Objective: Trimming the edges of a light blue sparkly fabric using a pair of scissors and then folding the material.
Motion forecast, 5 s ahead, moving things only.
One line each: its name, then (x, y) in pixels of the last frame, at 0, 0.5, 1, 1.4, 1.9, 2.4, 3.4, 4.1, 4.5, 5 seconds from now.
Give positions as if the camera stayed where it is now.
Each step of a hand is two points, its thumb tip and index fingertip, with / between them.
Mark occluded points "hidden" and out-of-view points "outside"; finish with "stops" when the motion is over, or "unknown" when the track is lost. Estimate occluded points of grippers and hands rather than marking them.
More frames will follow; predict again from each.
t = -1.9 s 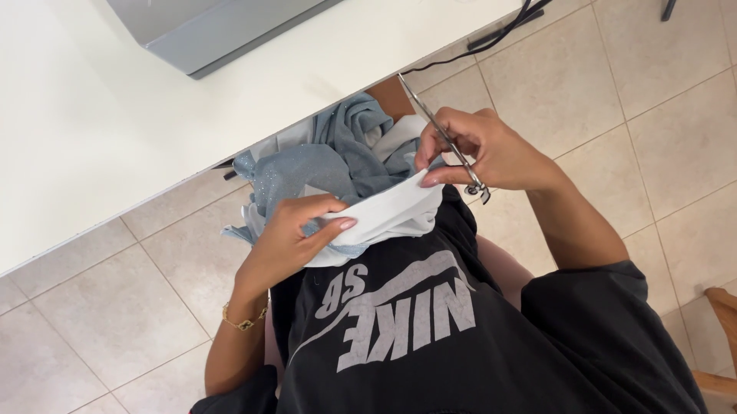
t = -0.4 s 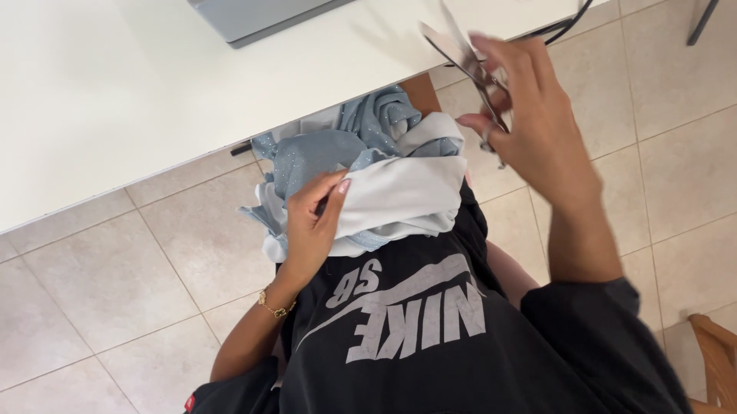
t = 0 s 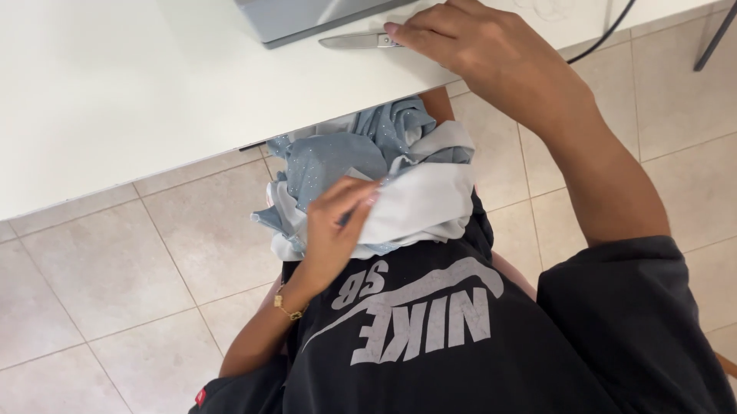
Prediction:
metal scissors: (389, 40) (407, 31) (407, 31) (407, 31) (407, 31) hidden hidden hidden hidden hidden
light blue sparkly fabric with white lining: (368, 173) (359, 168) (415, 194) (397, 197) (388, 200) (388, 184) (364, 180) (372, 176) stops
left hand: (371, 196)/(382, 179) (454, 203)/(462, 198) (424, 215)/(410, 219) (364, 244)/(365, 233) (301, 265)/(295, 252) (299, 213)/(310, 205) (272, 264)/(269, 274) (393, 219)/(407, 224) (363, 223)/(361, 210) (380, 234)/(376, 220)
right hand: (452, 48)/(398, 27) (448, 199)/(446, 165) (600, 202)/(615, 190) (618, 155)/(625, 143) (675, 138)/(687, 137) (662, 139)/(678, 132) (477, 178)/(475, 180) (418, 226)/(418, 222) (421, 234)/(410, 231) (405, 240)/(407, 236)

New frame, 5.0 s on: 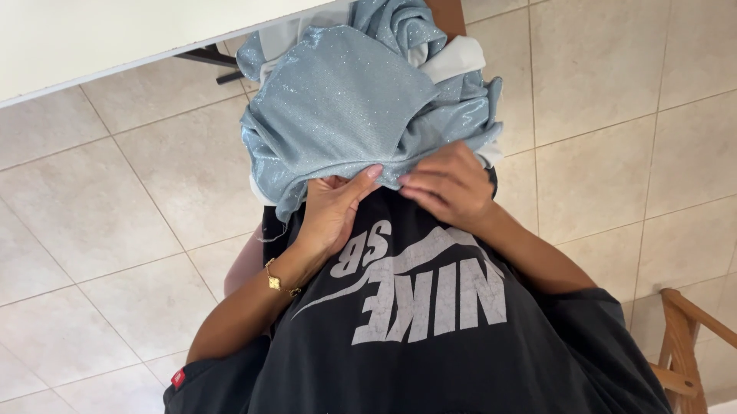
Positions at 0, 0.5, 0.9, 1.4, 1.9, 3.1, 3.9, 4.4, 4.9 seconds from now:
left hand: (373, 178)/(368, 162) (384, 172)/(378, 157) (383, 172)/(372, 146) (383, 181)/(368, 155) (386, 178)/(369, 146) (389, 175)/(375, 149) (387, 176)/(376, 150) (384, 184)/(374, 164) (376, 181)/(366, 157)
right hand: (401, 185)/(403, 180) (389, 153)/(392, 151) (396, 162)/(401, 161) (401, 153)/(405, 156) (400, 155)/(402, 155) (392, 157)/(403, 159) (389, 158)/(402, 155) (410, 169)/(419, 167) (397, 159)/(399, 159)

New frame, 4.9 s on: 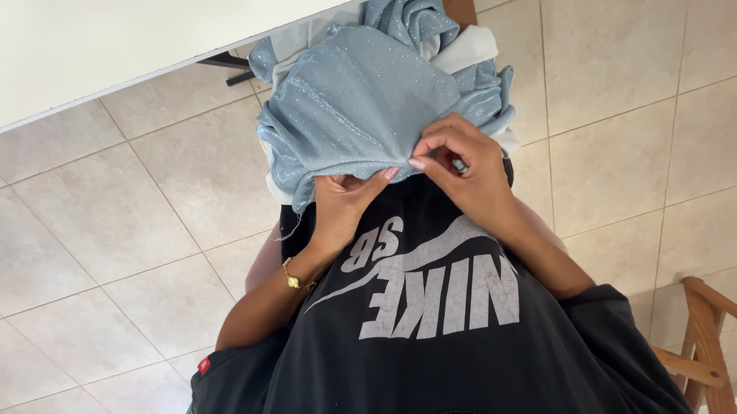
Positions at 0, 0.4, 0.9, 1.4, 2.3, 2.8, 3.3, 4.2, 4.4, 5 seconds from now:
light blue sparkly fabric with white lining: (378, 99) (376, 101) (381, 99) (377, 101) (377, 101) (377, 101) (372, 120) (369, 151) (379, 172) (381, 178)
left hand: (391, 177)/(380, 154) (394, 176)/(384, 154) (394, 170)/(382, 141) (393, 175)/(390, 151) (392, 188)/(348, 211) (390, 209)/(371, 214) (324, 154)/(322, 119) (305, 231)/(290, 243) (352, 296)/(343, 307) (334, 314)/(340, 323)
right hand: (412, 154)/(415, 155) (428, 169)/(425, 180) (473, 146)/(481, 161) (439, 130)/(447, 133) (402, 59)/(422, 43) (415, 69)/(430, 54) (419, 105)/(432, 100) (490, 205)/(481, 199) (477, 267)/(494, 274) (491, 273)/(497, 295)

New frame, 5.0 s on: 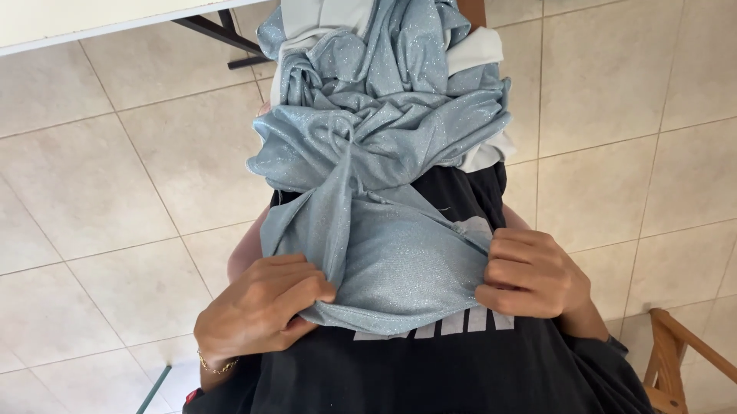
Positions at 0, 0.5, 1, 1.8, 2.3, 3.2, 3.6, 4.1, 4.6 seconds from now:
light blue sparkly fabric with white lining: (380, 161) (376, 101) (369, 80) (367, 85) (370, 89) (374, 72) (375, 78) (375, 79) (384, 81)
left hand: (318, 294)/(324, 302) (290, 128)/(297, 105) (351, 178)/(352, 143) (294, 146)/(305, 139) (301, 125)/(302, 113) (316, 127)/(344, 109) (310, 94)/(324, 81) (259, 71)/(287, 80) (366, 140)/(360, 117)
right hand: (479, 265)/(483, 288) (443, 79)/(455, 85) (422, 158)/(425, 149) (458, 124)/(452, 123) (471, 89)/(463, 89) (393, 86)/(382, 80) (380, 73)/(379, 70) (407, 67)/(399, 74) (435, 80)/(429, 94)

